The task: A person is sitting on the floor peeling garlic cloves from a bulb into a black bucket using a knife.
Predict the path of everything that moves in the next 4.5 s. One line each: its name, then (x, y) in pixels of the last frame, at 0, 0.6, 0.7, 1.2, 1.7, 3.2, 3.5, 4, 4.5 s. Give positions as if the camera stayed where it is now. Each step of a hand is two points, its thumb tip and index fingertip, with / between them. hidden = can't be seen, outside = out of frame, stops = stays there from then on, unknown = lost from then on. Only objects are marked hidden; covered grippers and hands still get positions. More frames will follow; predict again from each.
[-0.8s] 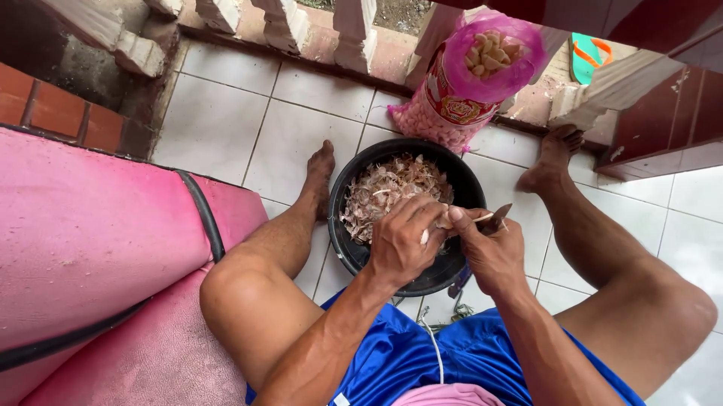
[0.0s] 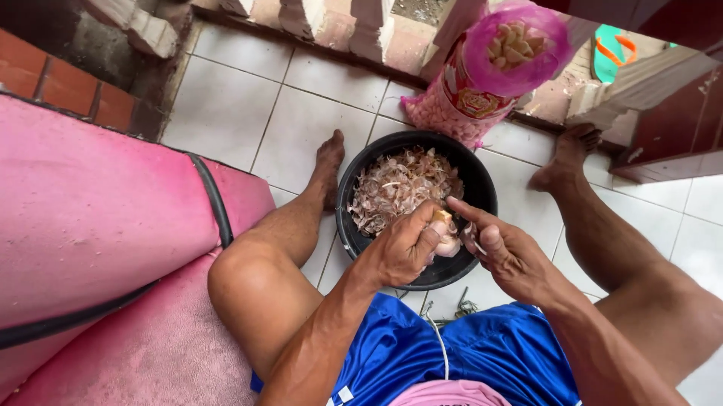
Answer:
knife: (467, 235) (448, 245) (448, 243) (451, 242) (449, 244) (490, 257) (493, 245) (498, 237) (481, 242)
left hand: (440, 221)/(446, 229) (443, 246)/(448, 240) (448, 242)/(453, 233) (438, 235)/(449, 238) (437, 237)/(449, 239) (469, 225)/(474, 213) (452, 240)/(462, 217) (461, 236)/(459, 214) (457, 237)/(458, 220)
right hand: (488, 224)/(455, 201) (455, 248)/(442, 225) (454, 249)/(441, 227) (461, 252)/(446, 226) (460, 253)/(446, 224) (481, 218)/(483, 233) (493, 206)/(482, 217) (455, 230)/(455, 217) (453, 229)/(455, 228)

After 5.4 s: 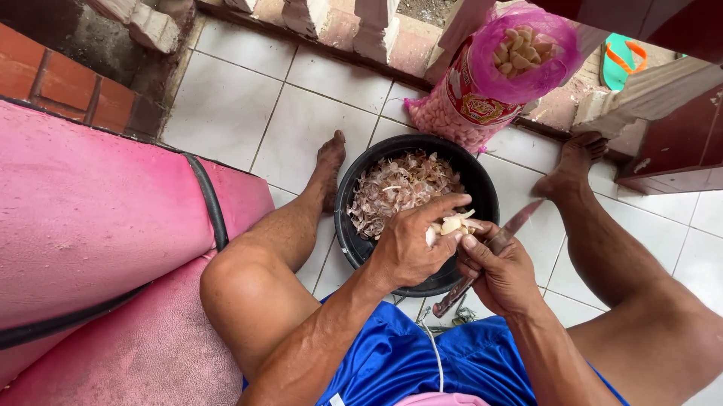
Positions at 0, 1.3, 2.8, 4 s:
partly peeled garlic bulb: (448, 227) (443, 234) (435, 234) (420, 229)
left hand: (456, 233)/(470, 205) (456, 231)/(464, 229) (461, 242)/(462, 215) (434, 232)/(452, 197)

